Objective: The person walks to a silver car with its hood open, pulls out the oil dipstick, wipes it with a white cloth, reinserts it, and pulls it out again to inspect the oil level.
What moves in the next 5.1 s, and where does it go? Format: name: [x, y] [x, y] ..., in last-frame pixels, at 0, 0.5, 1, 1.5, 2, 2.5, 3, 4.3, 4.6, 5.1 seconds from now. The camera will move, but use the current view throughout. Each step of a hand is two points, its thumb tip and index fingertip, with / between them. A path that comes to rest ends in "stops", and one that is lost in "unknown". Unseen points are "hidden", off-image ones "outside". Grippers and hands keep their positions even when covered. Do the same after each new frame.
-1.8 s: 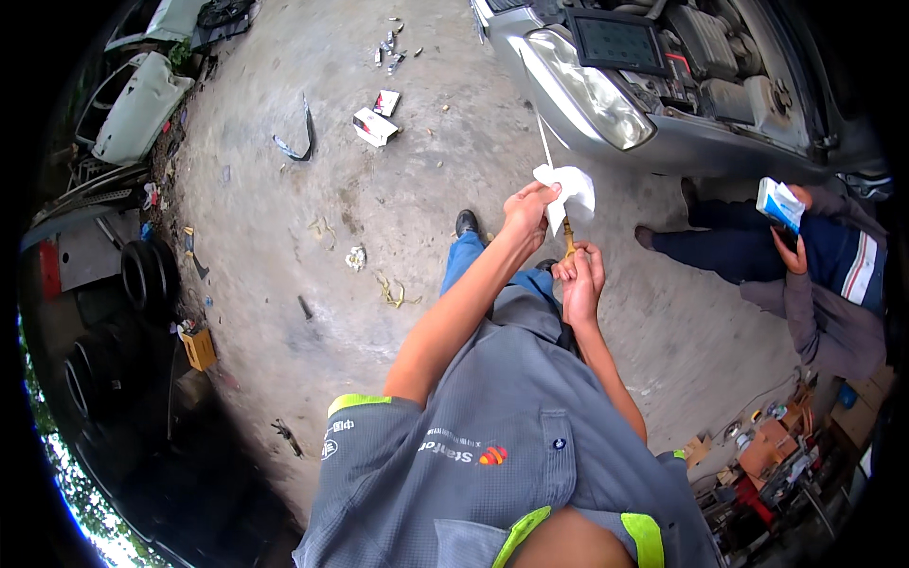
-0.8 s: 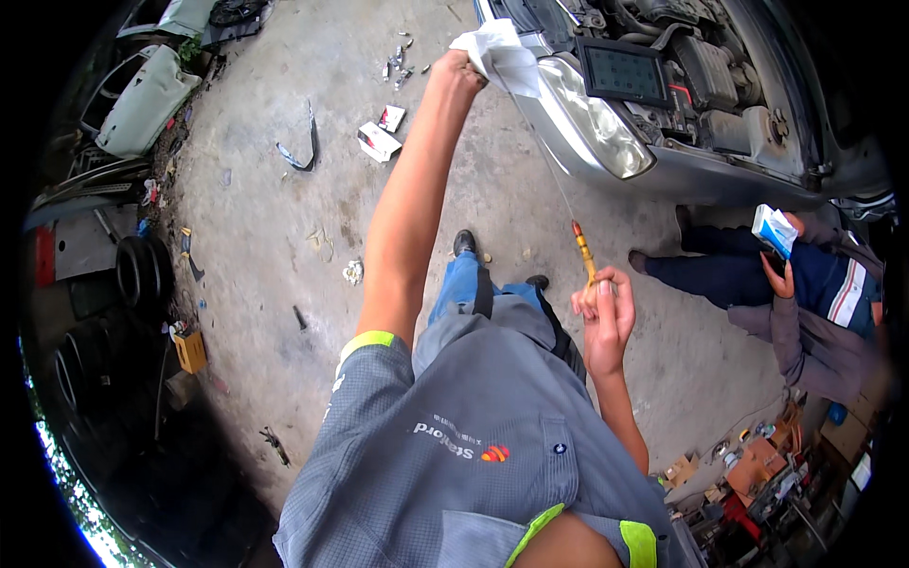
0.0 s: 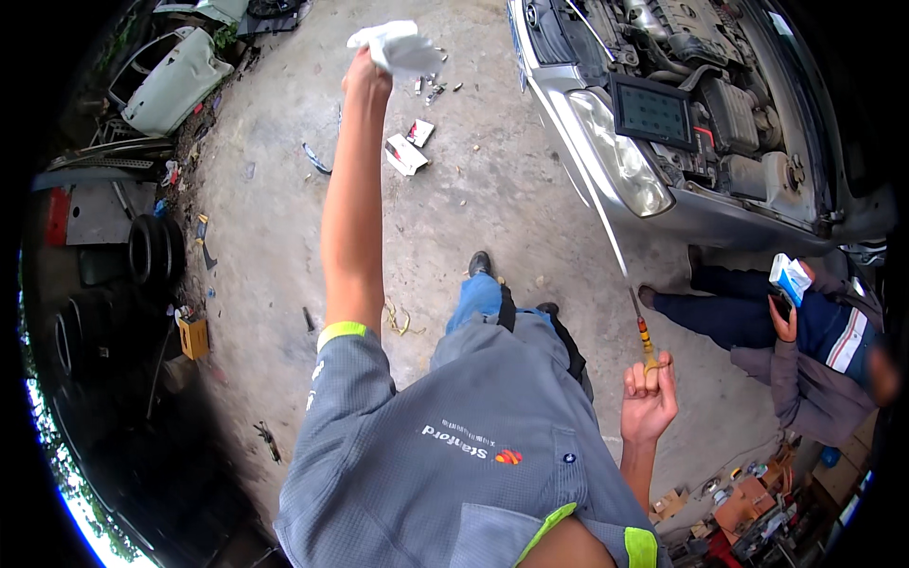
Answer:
oil dipstick with yellow handle: [604, 220] [602, 213] [602, 232] [606, 203] [654, 65] outside outside outside outside outside
white wiping cloth: [398, 47] [531, 115] [568, 117] [380, 53] [418, 196] outside outside outside outside outside
left hand: [373, 41]/[382, 32] [494, 96]/[510, 90] [541, 87]/[544, 75] [361, 39]/[368, 38] [399, 179]/[418, 180] outside outside outside outside outside
right hand: [669, 368]/[662, 359] [665, 371]/[662, 357] [652, 384]/[647, 374] [665, 384]/[661, 379] [709, 139]/[700, 135] outside outside outside outside outside

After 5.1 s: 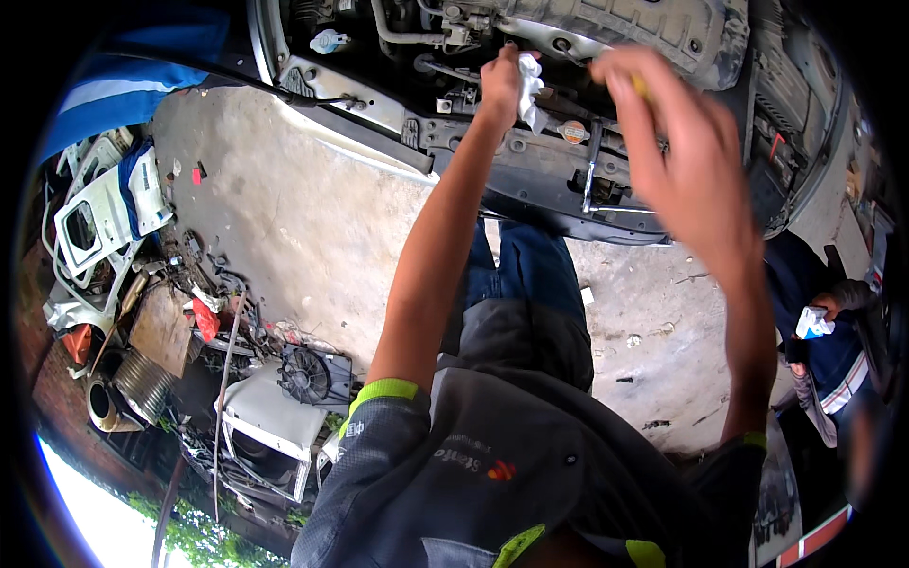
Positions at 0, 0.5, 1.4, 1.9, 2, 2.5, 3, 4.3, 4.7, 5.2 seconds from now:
oil dipstick with yellow handle: [575, 62] [506, 26] [520, 50] [585, 187] [573, 180] [623, 283] [617, 316] [588, 328] [580, 375] [565, 403]
white wiping cloth: [530, 91] [452, 247] [480, 219] [585, 207] [597, 231] [627, 345] [641, 377] [583, 546] [567, 562] outside
left hand: [514, 47]/[536, 59] [430, 207]/[443, 217] [477, 162]/[488, 172] [558, 192]/[578, 179] [568, 209]/[597, 199] [621, 343]/[634, 308] [634, 379]/[618, 336] [571, 546]/[577, 520] [551, 553]/[558, 539] outside
right hand: [626, 87]/[606, 71] [528, 42]/[518, 31] [549, 83]/[549, 83] [602, 323]/[598, 310] [587, 352]/[587, 338] [605, 445]/[609, 439] [655, 441]/[667, 437] [714, 418]/[728, 408] [725, 445]/[730, 453] [726, 452]/[724, 493]

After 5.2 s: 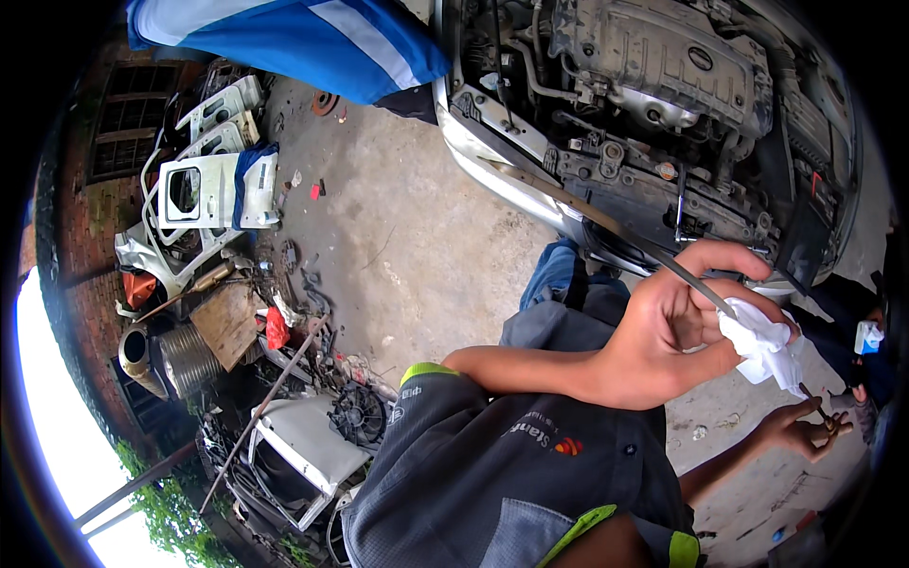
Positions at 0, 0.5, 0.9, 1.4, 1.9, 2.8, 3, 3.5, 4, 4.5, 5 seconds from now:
oil dipstick with yellow handle: [696, 284] [695, 280] [707, 194] [785, 254] [668, 192] [653, 176] [653, 177] [663, 106] [636, 91] [628, 116] [623, 110]
white wiping cloth: [761, 345] [762, 342] [680, 158] [529, 129] [664, 214] [645, 198] [645, 197] [645, 141] [572, 240] [554, 258] [547, 266]
left hand: [741, 354]/[757, 262] [744, 351]/[757, 255] [671, 145]/[653, 112] [518, 117]/[522, 113] [657, 176]/[666, 190] [651, 174]/[646, 175] [649, 172]/[648, 173] [642, 109]/[649, 119] [570, 208]/[576, 221] [550, 229]/[555, 241] [547, 236]/[552, 252]
right hand: [825, 394]/[833, 432] [824, 394]/[834, 424] [783, 354]/[786, 353] [771, 367]/[771, 368] [694, 309]/[692, 311] [677, 247]/[660, 257] [681, 241]/[662, 247] [707, 102]/[703, 92] [645, 94]/[643, 92] [628, 115]/[627, 114] [623, 109]/[628, 111]

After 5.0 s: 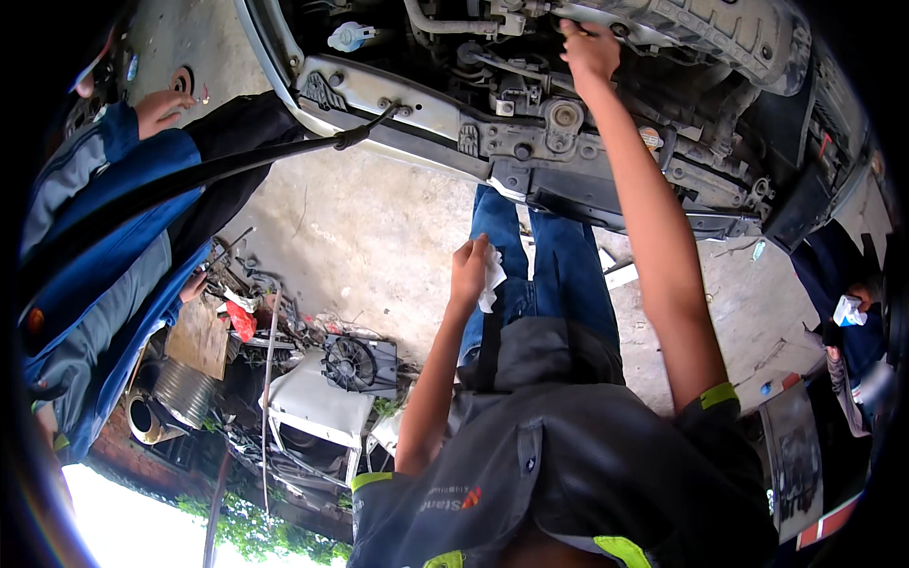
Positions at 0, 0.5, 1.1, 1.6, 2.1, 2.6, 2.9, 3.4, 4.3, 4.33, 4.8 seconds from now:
oil dipstick with yellow handle: [574, 26] [560, 27] [566, 31] [656, 134] [686, 295] [685, 302] [700, 310] [696, 342] [682, 339] stops
white wiping cloth: [490, 277] [486, 272] [491, 260] [560, 221] [667, 328] [683, 386] [689, 436] [683, 496] [678, 487] stops
left hand: [483, 235]/[492, 253] [479, 231]/[485, 252] [469, 228]/[480, 226] [555, 213]/[545, 176] [662, 320]/[678, 275] [683, 392]/[707, 335] [692, 433]/[715, 405] [686, 495]/[719, 470] [681, 487]/[704, 466] stops
right hand: [574, 26]/[580, 25] [565, 32]/[573, 31] [564, 37]/[575, 48] [677, 226]/[683, 222] [646, 432]/[647, 435] [657, 420]/[659, 424] [677, 420]/[679, 420] [701, 419]/[702, 415] [721, 433]/[708, 422] [722, 433]/[708, 423] [722, 422]/[709, 418]

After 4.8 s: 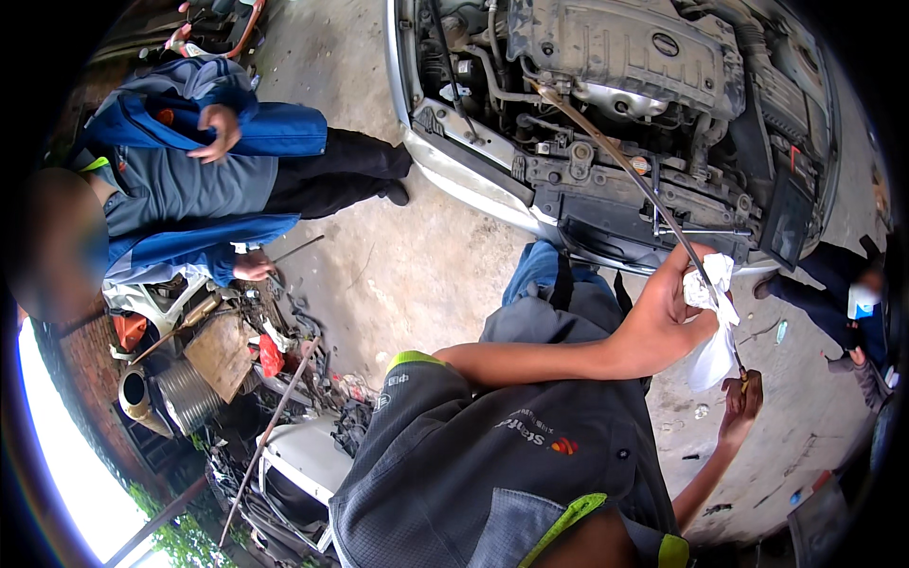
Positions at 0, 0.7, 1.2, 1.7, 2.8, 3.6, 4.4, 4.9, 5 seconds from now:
oil dipstick with yellow handle: [673, 230] [668, 231] [662, 231] [665, 234] [660, 226] [653, 227] [656, 231] [647, 222] [652, 200]
white wiping cloth: [712, 317] [714, 314] [712, 311] [713, 313] [711, 312] [705, 305] [701, 303] stops
left hand: [713, 319]/[715, 261] [717, 312]/[718, 259] [714, 309]/[716, 255] [718, 311]/[718, 254] [717, 310]/[717, 258] [712, 301]/[720, 245] [704, 298]/[714, 245] [704, 294]/[711, 238] [704, 288]/[709, 228]
right hand: [757, 378]/[742, 383] [765, 368]/[755, 365] [766, 370]/[759, 361] [767, 368]/[759, 360] [765, 365]/[758, 357] [759, 378]/[764, 358] [752, 368]/[765, 353] [732, 378]/[732, 360] [721, 381]/[717, 362]

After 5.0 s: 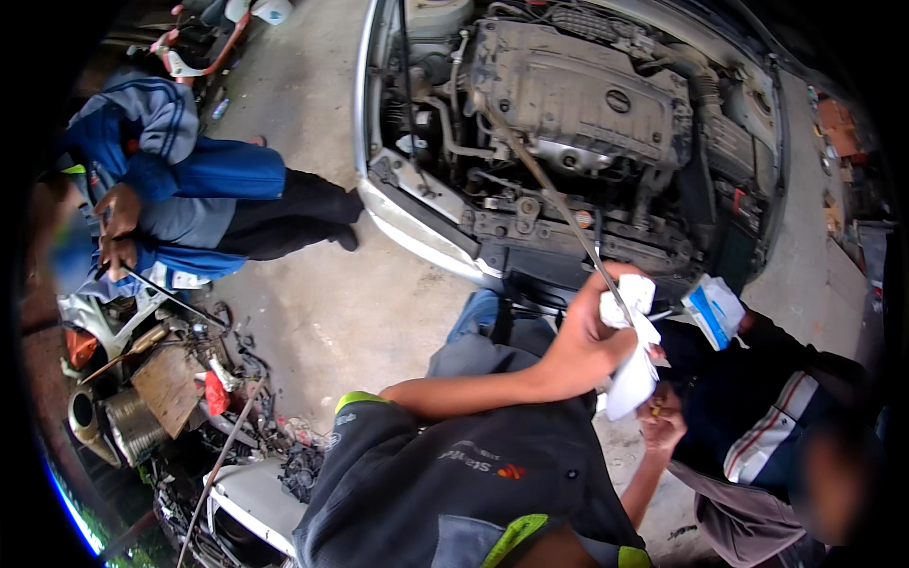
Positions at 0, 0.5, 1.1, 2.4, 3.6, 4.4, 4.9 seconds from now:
oil dipstick with yellow handle: [591, 253] [632, 199] [664, 186] [607, 259] [561, 241] [565, 205] [550, 144]
white wiping cloth: [631, 341] [631, 292] [652, 289] [359, 95] [547, 239] [551, 217] [449, 304]
left hand: [638, 331]/[642, 278] [636, 278]/[634, 225] [650, 276]/[650, 221] [360, 86]/[334, 75] [556, 223]/[557, 229] [559, 193]/[563, 205] [449, 283]/[453, 306]
right hand: [666, 411]/[661, 394] [623, 405]/[627, 383] [604, 391]/[607, 381] [623, 400]/[628, 389] [579, 317]/[572, 307] [601, 266]/[589, 261] [557, 136]/[556, 140]

